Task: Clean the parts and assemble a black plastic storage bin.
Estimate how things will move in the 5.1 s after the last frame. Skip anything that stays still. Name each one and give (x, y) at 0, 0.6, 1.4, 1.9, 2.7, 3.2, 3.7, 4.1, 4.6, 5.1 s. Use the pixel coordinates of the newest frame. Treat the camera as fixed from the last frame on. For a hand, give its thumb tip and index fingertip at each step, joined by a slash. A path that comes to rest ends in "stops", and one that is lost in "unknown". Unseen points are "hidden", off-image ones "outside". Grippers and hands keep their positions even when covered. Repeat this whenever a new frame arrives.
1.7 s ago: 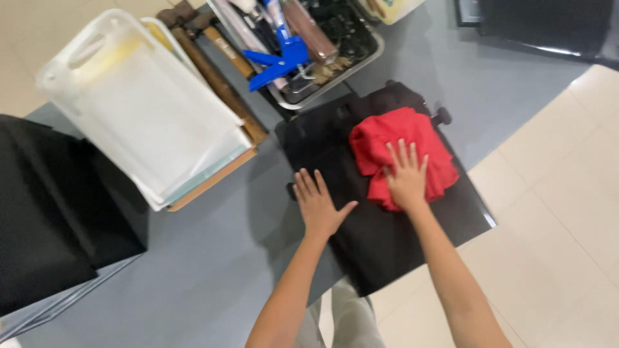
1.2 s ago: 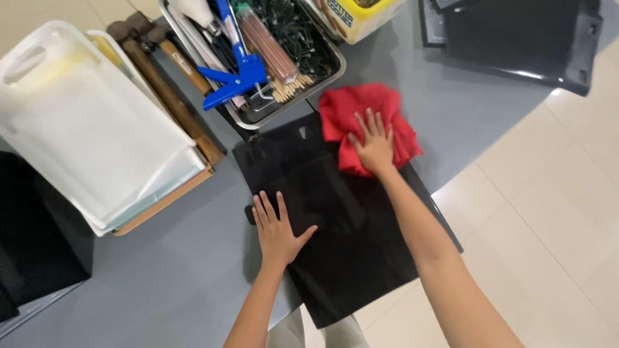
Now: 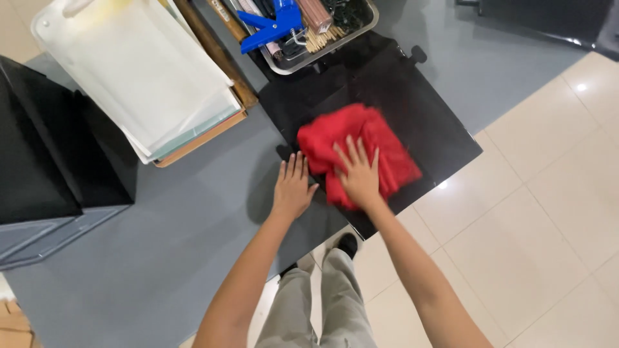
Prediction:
red cloth: (358, 155) (417, 167) (398, 165) (373, 173) (531, 135) (444, 132) (411, 121) (407, 99) (374, 140) (414, 51)
black plastic foldable bin body: (368, 130) (367, 144) (349, 163) (401, 167) (394, 92) (368, 154) (354, 141) (351, 133) (347, 136) (346, 130)
left hand: (317, 185)/(305, 157) (330, 200)/(310, 163) (319, 188)/(292, 182) (392, 206)/(370, 168) (292, 166)/(262, 149) (320, 169)/(305, 144) (360, 166)/(328, 134) (360, 161)/(325, 130) (333, 172)/(319, 141) (357, 161)/(318, 132)
right hand: (336, 170)/(335, 145) (393, 163)/(414, 146) (384, 166)/(396, 147) (352, 185)/(348, 161) (516, 81)/(512, 72) (443, 107)/(444, 102) (405, 135)/(414, 111) (379, 111)/(381, 86) (347, 158)/(340, 135) (393, 58)/(393, 38)

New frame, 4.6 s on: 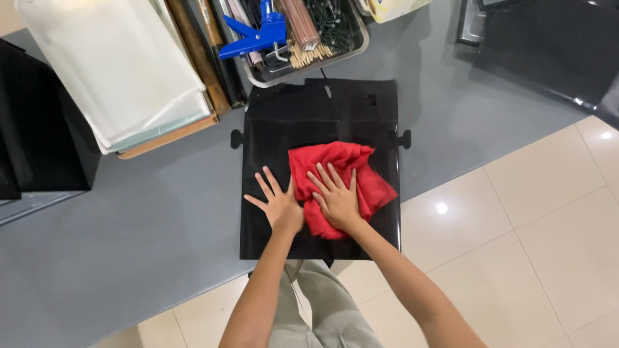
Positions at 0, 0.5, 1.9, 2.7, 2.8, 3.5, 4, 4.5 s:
red cloth: (340, 184) (403, 100) (442, 177) stops
black plastic foldable bin body: (320, 170) (316, 167) (327, 115) (255, 130) (241, 147) (244, 158) (239, 164) (258, 156)
left hand: (300, 201)/(291, 170) (320, 200)/(289, 163) (211, 146)/(223, 132) (160, 169)/(186, 144) (154, 190)/(164, 155) (163, 173)/(166, 144) (167, 155)/(181, 144) (187, 176)/(194, 96)
right hand: (314, 193)/(311, 170) (385, 99)/(388, 80) (446, 142)/(439, 120) (350, 143)/(366, 96) (283, 181)/(326, 130) (305, 151)/(334, 103) (219, 184)/(209, 135) (235, 176)/(211, 167)

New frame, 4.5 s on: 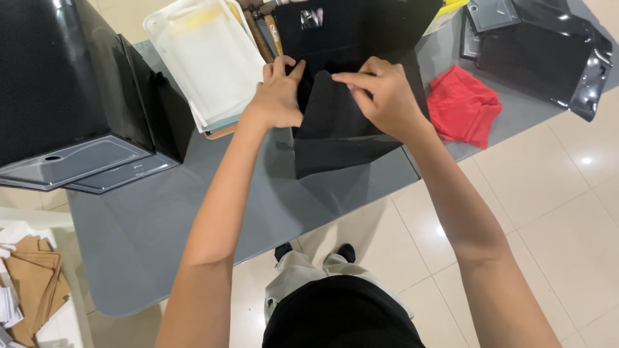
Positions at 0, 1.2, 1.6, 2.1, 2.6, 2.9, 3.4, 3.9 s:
black plastic foldable bin body: (353, 89) (362, 94) (361, 96) (363, 95) (361, 94) (366, 94) (361, 96) (355, 94)
left hand: (291, 119)/(299, 64) (300, 84)/(314, 62) (309, 67)/(304, 63) (300, 62)/(299, 61) (308, 67)/(306, 63) (319, 62)/(311, 56) (381, 62)/(368, 63) (377, 59)/(375, 53)
right hand: (351, 88)/(338, 81) (321, 79)/(332, 94) (330, 73)/(331, 67) (334, 90)/(344, 88) (380, 39)/(382, 30) (403, 54)/(401, 44) (408, 73)/(413, 68) (393, 103)/(400, 76)

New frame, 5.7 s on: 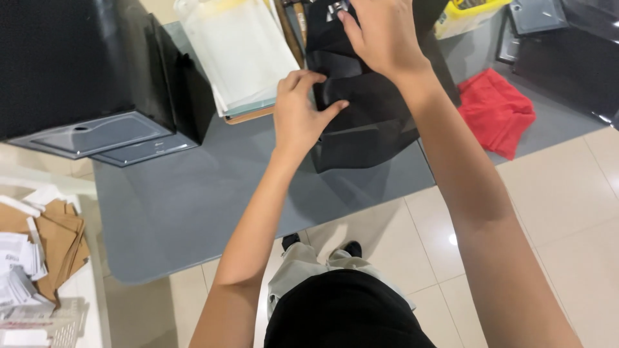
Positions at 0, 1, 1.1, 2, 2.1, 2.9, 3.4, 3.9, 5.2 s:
black plastic foldable bin body: (375, 87) (376, 103) stops
left hand: (342, 105)/(322, 81) (347, 115)/(302, 47) (339, 111)/(309, 51) (332, 108)/(318, 53) (332, 109)/(315, 51) (335, 119)/(304, 57) (331, 112)/(299, 53) (334, 112)/(287, 51) (325, 104)/(288, 81)
right hand: (345, 17)/outside (357, 112)/(346, 59) (357, 107)/(347, 68) (351, 103)/(343, 80) (359, 104)/(353, 83) (341, 135)/(343, 109) (341, 134)/(347, 108) (345, 130)/(350, 114) (353, 108)/(364, 67)

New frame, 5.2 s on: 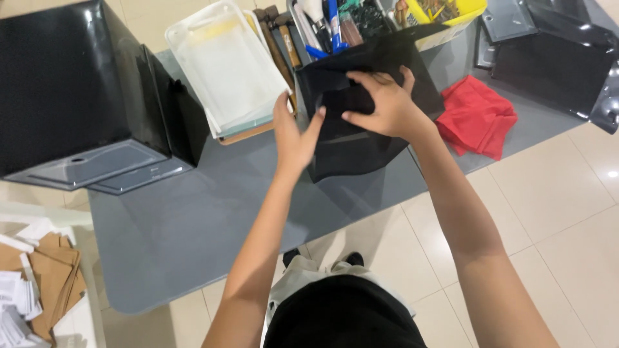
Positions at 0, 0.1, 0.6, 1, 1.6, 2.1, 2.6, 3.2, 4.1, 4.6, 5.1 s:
black plastic foldable bin body: (366, 104) (367, 104) (373, 100) (372, 94) (372, 91) (371, 94) (367, 94) (367, 98) (336, 120) (329, 116) (348, 116)
left hand: (321, 110)/(284, 91) (328, 120)/(290, 106) (342, 122)/(326, 93) (348, 114)/(335, 81) (332, 96)/(331, 90) (327, 100)/(326, 95) (323, 102)/(319, 97) (317, 114)/(311, 75) (304, 122)/(304, 91) (363, 98)/(364, 83) (362, 101)/(373, 82)
right hand: (348, 112)/(355, 72) (346, 120)/(349, 77) (352, 112)/(351, 81) (358, 88)/(354, 66) (350, 86)/(353, 72) (350, 58)/(354, 40) (343, 100)/(340, 86) (338, 97)/(338, 92) (394, 118)/(413, 79) (385, 116)/(385, 97) (384, 120)/(386, 86)

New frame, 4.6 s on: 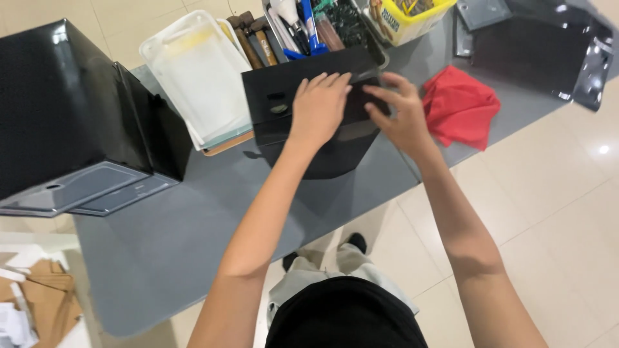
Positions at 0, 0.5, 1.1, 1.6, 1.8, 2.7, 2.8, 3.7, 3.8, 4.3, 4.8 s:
black plastic foldable bin body: (314, 111) (333, 109) (340, 103) (340, 104) (342, 103) (339, 99) stops
left hand: (346, 90)/(346, 75) (346, 93)/(355, 72) (359, 88)/(364, 69) (353, 85)/(361, 61) (355, 85)/(367, 63) (377, 88)/(370, 62) (376, 88)/(372, 67) (366, 86)/(372, 74) (367, 85)/(372, 76) (369, 85)/(369, 78) (368, 80)/(376, 70)
right hand: (370, 106)/(368, 87) (369, 110)/(369, 75) (377, 95)/(371, 75) (381, 92)/(373, 74) (383, 88)/(375, 73) (382, 99)/(388, 73) (382, 99)/(387, 74) (372, 79)/(390, 70) (373, 79)/(395, 70) (377, 79)/(389, 69) (381, 79)/(390, 67)

